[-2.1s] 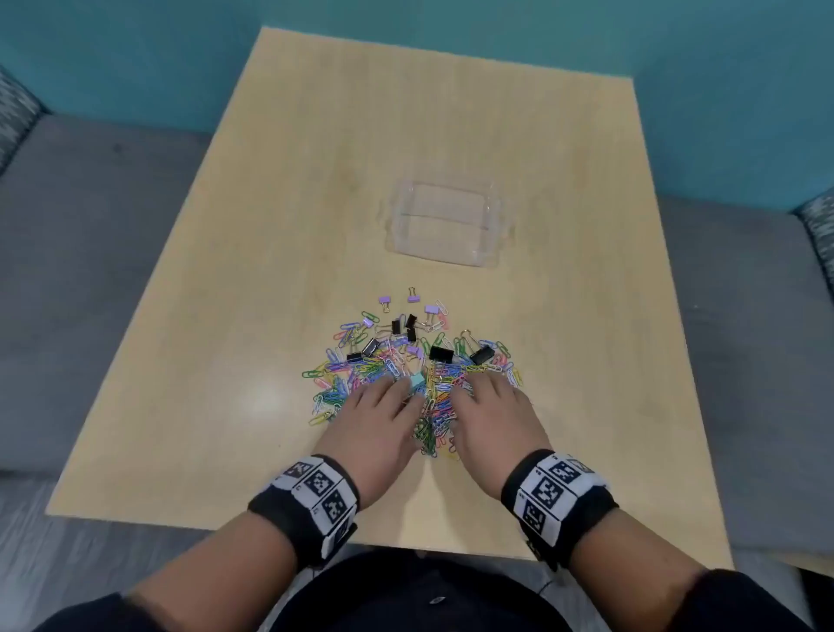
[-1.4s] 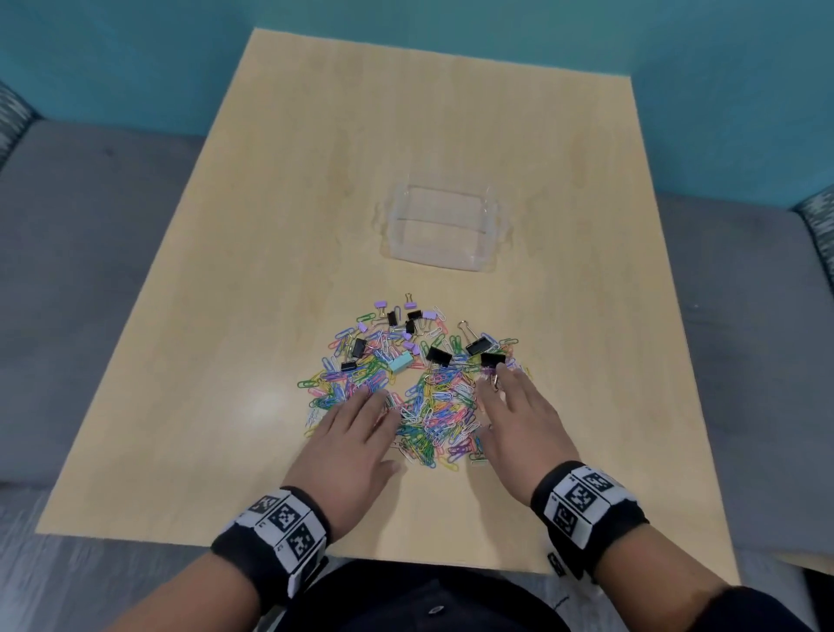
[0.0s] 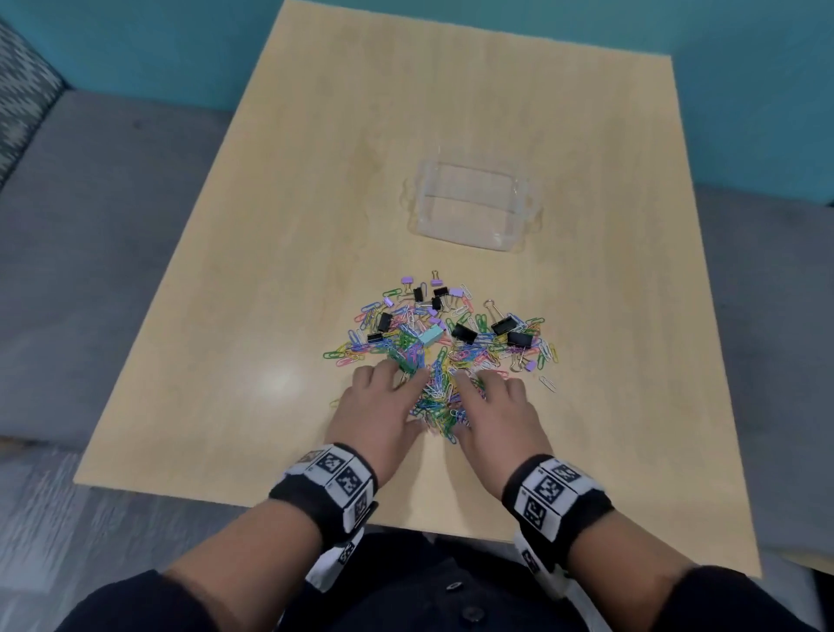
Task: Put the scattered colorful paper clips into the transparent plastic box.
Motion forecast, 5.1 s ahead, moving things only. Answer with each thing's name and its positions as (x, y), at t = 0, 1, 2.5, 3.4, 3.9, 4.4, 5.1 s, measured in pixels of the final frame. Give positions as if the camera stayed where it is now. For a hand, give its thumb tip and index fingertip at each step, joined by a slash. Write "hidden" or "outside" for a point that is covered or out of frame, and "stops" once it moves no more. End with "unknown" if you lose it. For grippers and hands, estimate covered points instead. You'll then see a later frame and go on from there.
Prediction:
bunch of colorful paper clips: (438, 401) (445, 373) (474, 214) (474, 214) (474, 214) (474, 214) hidden
bunch of colorful paper clips: hidden hidden hidden (435, 375) (437, 388) (449, 353) (473, 208)
left hand: (423, 427)/(424, 372) (409, 375)/(405, 369) (429, 400)/(435, 399) (418, 382)/(430, 367) (409, 385)/(418, 383) (412, 329)/(416, 319) (433, 193)/(439, 194)
right hand: (458, 431)/(460, 378) (487, 392)/(491, 380) (453, 416)/(449, 416) (457, 396)/(448, 369) (474, 393)/(475, 392) (487, 345)/(497, 334) (521, 204)/(520, 203)

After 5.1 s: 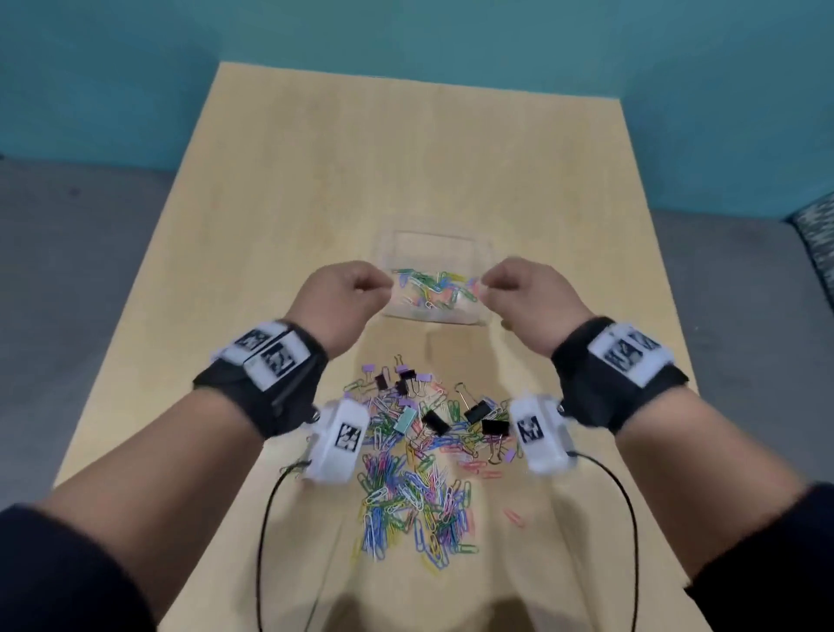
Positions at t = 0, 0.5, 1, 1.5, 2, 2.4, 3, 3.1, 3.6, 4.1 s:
bunch of colorful paper clips: hidden hidden (417, 472) (413, 470) (415, 483) (423, 398) (435, 288) stops
left hand: (385, 291)/(392, 289) (390, 516)/(401, 515) (390, 519)/(374, 451) (379, 499)/(391, 487) (369, 501)/(371, 498) (380, 388)/(380, 378) (370, 291)/(385, 277) (362, 361)/(372, 350) (393, 531)/(402, 525) (407, 511)/(401, 449)
right hand: (481, 292)/(481, 289) (427, 544)/(415, 544) (455, 523)/(465, 458) (456, 508)/(434, 486) (471, 500)/(463, 504) (467, 393)/(474, 385) (492, 290)/(485, 281) (494, 362)/(487, 359) (426, 534)/(420, 528) (431, 509)/(441, 446)

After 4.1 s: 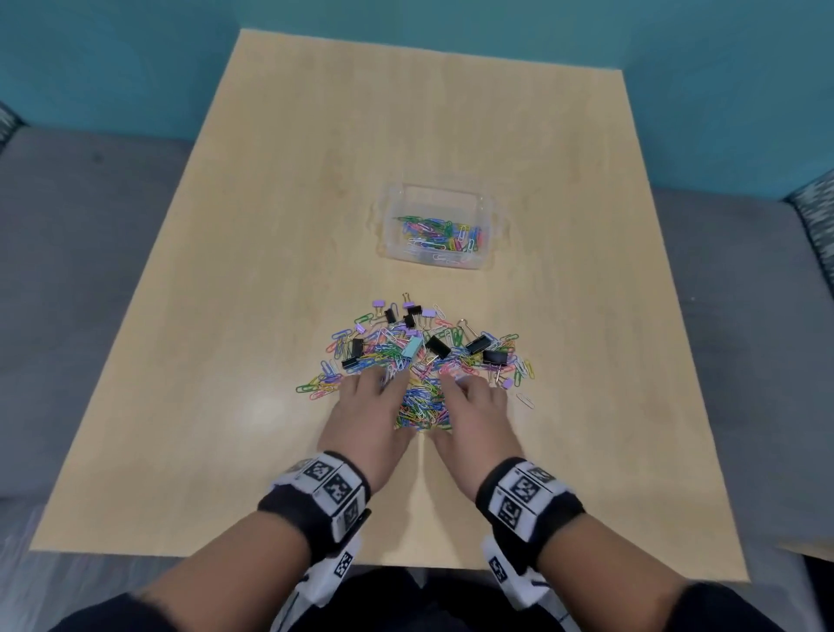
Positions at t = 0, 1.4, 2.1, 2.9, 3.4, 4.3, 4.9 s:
bunch of colorful paper clips: (422, 403) (437, 311) (438, 233) (438, 233) (438, 233) hidden hidden
bunch of colorful paper clips: hidden hidden hidden (423, 401) (423, 400) (437, 234) (438, 233)
left hand: (412, 424)/(407, 371) (402, 294)/(403, 287) (398, 340)/(398, 340) (406, 415)/(402, 372) (394, 399)/(403, 400) (411, 238)/(407, 228) (396, 360)/(406, 355)
right hand: (434, 425)/(444, 371) (471, 303)/(479, 292) (485, 356)/(485, 352) (444, 414)/(449, 380) (455, 405)/(447, 402) (466, 237)/(474, 225) (481, 361)/(473, 366)

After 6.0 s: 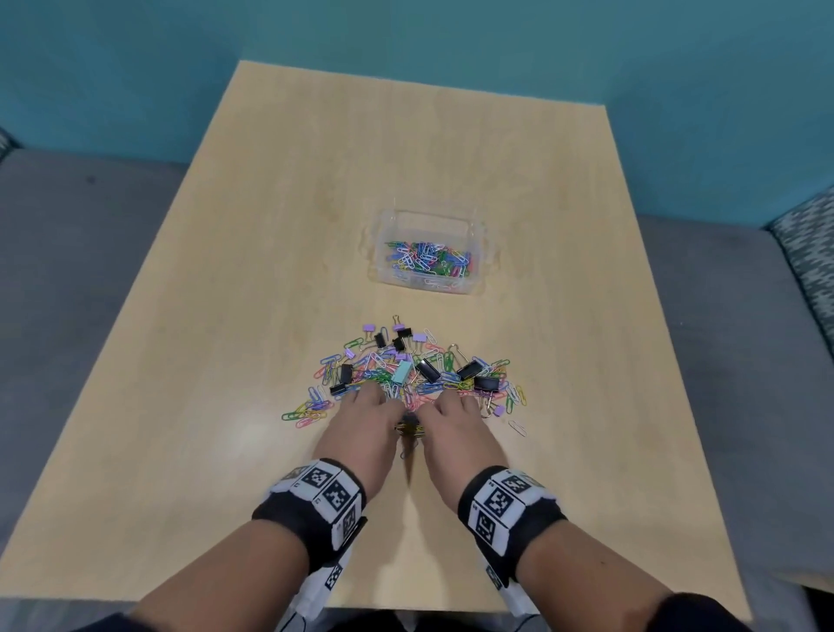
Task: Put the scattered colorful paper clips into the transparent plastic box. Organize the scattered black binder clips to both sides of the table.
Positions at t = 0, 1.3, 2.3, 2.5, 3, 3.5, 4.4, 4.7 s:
bunch of colorful paper clips: (409, 422) (429, 253) stops
left hand: (381, 432)/(395, 423) (412, 234)/(417, 223) (350, 454)/(344, 428) (335, 467)/(317, 422) (354, 479)/(346, 428) (357, 472)/(347, 423) (361, 461)/(357, 417) (373, 454)/(369, 409)
right hand: (441, 437)/(423, 416) (451, 243)/(456, 234) (454, 458)/(458, 424) (431, 467)/(434, 412) (487, 439)/(496, 389) (531, 454)/(520, 408) (533, 430)/(504, 382) (510, 407)/(495, 368)

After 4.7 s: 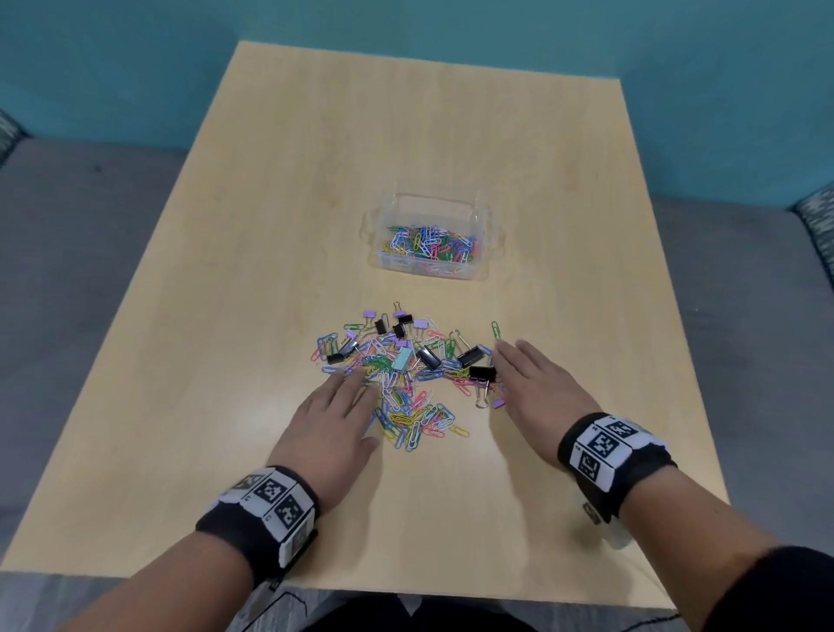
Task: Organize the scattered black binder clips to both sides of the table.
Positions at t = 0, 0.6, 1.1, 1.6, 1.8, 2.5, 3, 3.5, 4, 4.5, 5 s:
bunch of colorful paper clips: hidden hidden hidden hidden hidden (397, 422) (404, 413) (404, 386) (428, 233) (427, 243) (427, 243)
left hand: (371, 440)/(368, 395) (372, 475)/(371, 427) (370, 470)/(372, 422) (383, 443)/(383, 386) (379, 469)/(387, 412) (386, 448)/(381, 387) (362, 417)/(373, 416) (374, 383)/(369, 373) (406, 212)/(412, 202) (331, 420)/(327, 427) (336, 430)/(338, 437)
right hand: (512, 395)/(498, 355) (507, 452)/(505, 404) (516, 444)/(490, 393) (532, 407)/(542, 364) (518, 480)/(524, 431) (403, 451)/(413, 391) (440, 421)/(421, 409) (436, 387)/(437, 373) (448, 220)/(447, 212) (533, 441)/(538, 448) (516, 467)/(498, 444)

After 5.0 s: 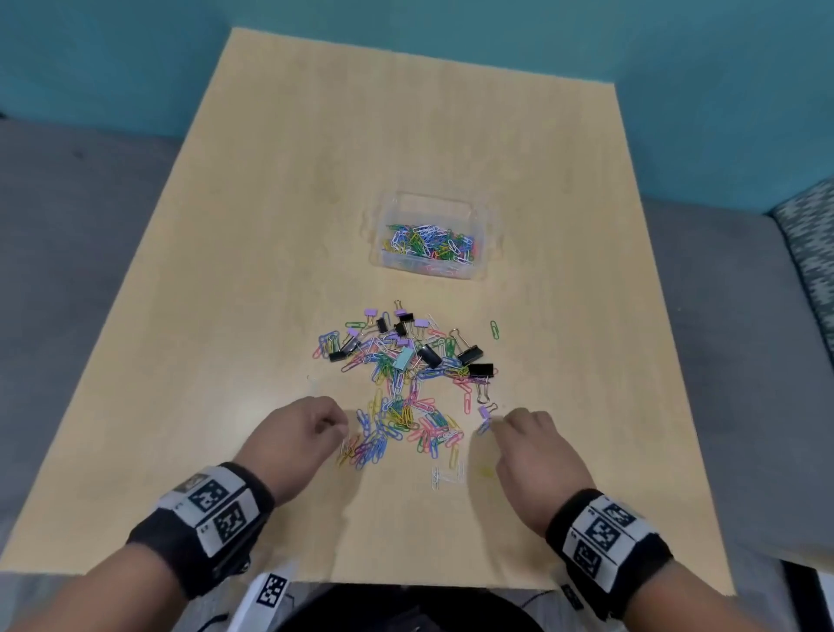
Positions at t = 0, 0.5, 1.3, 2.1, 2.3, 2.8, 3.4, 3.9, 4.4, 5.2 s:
medium black binder clip: (349, 345) (349, 345) (349, 345) (349, 345) (318, 353) hidden hidden hidden (263, 370) (263, 370)
small black binder clip: (338, 356) (338, 356) (338, 356) (338, 356) (338, 356) (338, 356) (338, 356) (299, 340) (257, 324) (237, 325)
large black binder clip: (481, 370) (481, 370) (481, 370) (481, 370) (481, 370) (481, 370) (481, 370) (503, 366) (525, 362) (545, 348)
left hand: (341, 428)/(344, 435) (350, 463)/(349, 473) (372, 406)/(379, 364) (334, 419)/(330, 400) (317, 388)/(312, 378) (339, 353)/(336, 349) (262, 357)/(255, 369) (302, 342)/(309, 337) (252, 328)/(260, 325) (320, 430)/(323, 412)
right hand: (515, 463)/(497, 440) (496, 481)/(481, 482) (424, 452)/(411, 415) (420, 460)/(407, 424) (424, 462)/(409, 424) (466, 421)/(455, 395) (478, 370)/(488, 362) (488, 360)/(497, 347) (532, 352)/(528, 354) (483, 392)/(465, 363)

